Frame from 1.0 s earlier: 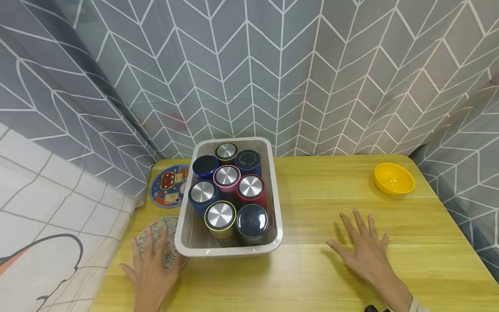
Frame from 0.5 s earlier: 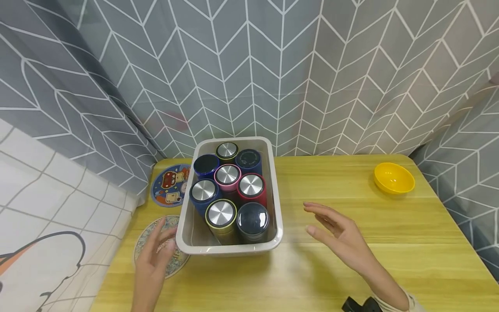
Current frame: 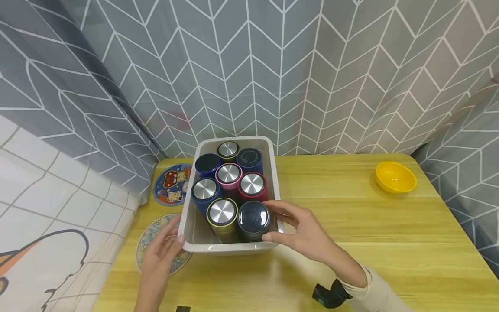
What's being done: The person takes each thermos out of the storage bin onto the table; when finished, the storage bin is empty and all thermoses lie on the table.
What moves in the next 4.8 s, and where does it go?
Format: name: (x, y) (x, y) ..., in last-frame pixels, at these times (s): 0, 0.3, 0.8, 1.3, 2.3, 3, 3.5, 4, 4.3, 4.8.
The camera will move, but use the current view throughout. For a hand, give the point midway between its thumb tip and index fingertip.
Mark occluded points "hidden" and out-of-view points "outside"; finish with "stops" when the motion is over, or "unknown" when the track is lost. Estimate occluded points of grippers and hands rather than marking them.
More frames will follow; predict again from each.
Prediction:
black thermos: (253, 223) (253, 222) (253, 222) (253, 221) (326, 186) (368, 166) stops
right hand: (261, 221) (249, 222) (247, 223) (248, 222) (352, 174) (382, 150) stops

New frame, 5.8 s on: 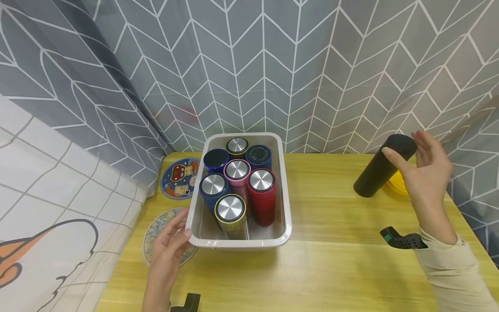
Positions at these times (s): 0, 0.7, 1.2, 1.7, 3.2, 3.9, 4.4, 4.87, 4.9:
red thermos: (263, 197) (263, 197) (263, 197) (263, 197) (261, 199) (267, 190) (281, 178) (306, 168) (308, 168)
right hand: (400, 142) (302, 169) (272, 184) (261, 185) (255, 190) (266, 178) (290, 163) (316, 152) (318, 151)

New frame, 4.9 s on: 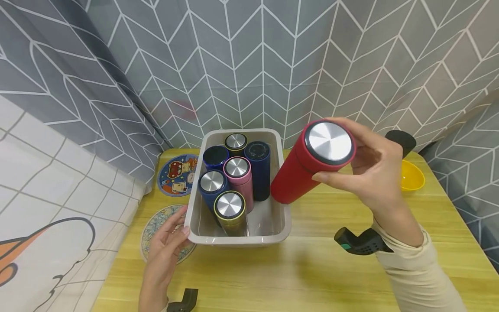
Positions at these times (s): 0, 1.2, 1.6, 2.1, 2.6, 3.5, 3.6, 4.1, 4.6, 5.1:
red thermos: (309, 165) (349, 159) (349, 161) (347, 160) (350, 161) stops
right hand: (320, 147) (359, 140) (357, 143) (356, 144) (362, 142) (363, 132) (355, 130) (299, 141) (270, 151) (259, 149)

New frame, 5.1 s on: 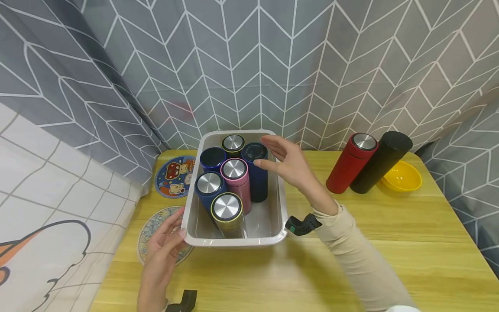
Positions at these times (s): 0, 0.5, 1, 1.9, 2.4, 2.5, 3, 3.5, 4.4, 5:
navy thermos with dark printed top: (257, 172) (257, 172) (257, 172) (258, 171) (260, 170) (261, 169) (263, 162) (272, 153) (320, 151) (317, 166)
right hand: (256, 150) (256, 152) (251, 154) (251, 157) (254, 158) (255, 157) (261, 148) (276, 137) (329, 129) (320, 139)

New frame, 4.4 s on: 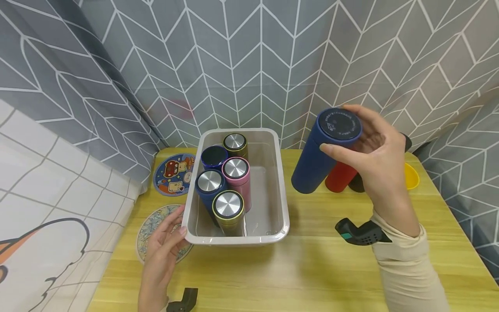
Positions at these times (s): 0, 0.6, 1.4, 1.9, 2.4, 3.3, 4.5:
navy thermos with dark printed top: (323, 152) (318, 166) (320, 164) (320, 164) stops
right hand: (332, 130) (322, 139) (324, 144) (323, 143) (325, 143) (326, 145) (275, 196)

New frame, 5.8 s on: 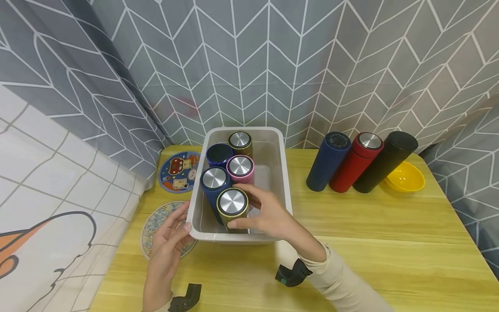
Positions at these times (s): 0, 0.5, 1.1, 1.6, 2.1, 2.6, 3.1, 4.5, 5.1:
gold thermos with steel lid: (234, 211) (235, 211) (241, 208) (249, 199) (257, 190) (274, 174) (310, 156) (320, 164) (310, 175)
right hand: (228, 207) (228, 209) (236, 204) (247, 191) (259, 180) (284, 158) (328, 132) (331, 139) (314, 148)

